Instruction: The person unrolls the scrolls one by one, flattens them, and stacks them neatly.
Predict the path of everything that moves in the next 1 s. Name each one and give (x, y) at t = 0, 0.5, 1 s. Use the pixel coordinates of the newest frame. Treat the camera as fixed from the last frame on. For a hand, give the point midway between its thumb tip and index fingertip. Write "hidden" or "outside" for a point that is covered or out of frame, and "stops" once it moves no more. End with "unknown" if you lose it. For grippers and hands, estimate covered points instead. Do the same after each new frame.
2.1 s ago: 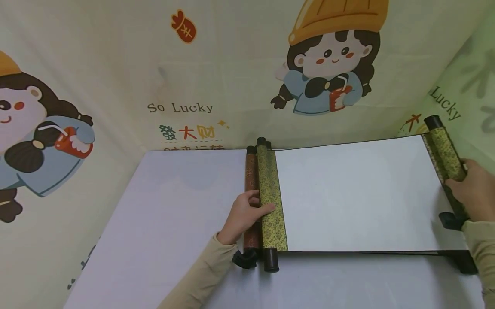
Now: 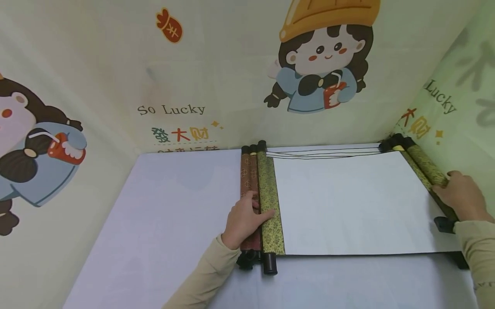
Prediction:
right hand: (452, 184) (438, 169) unknown

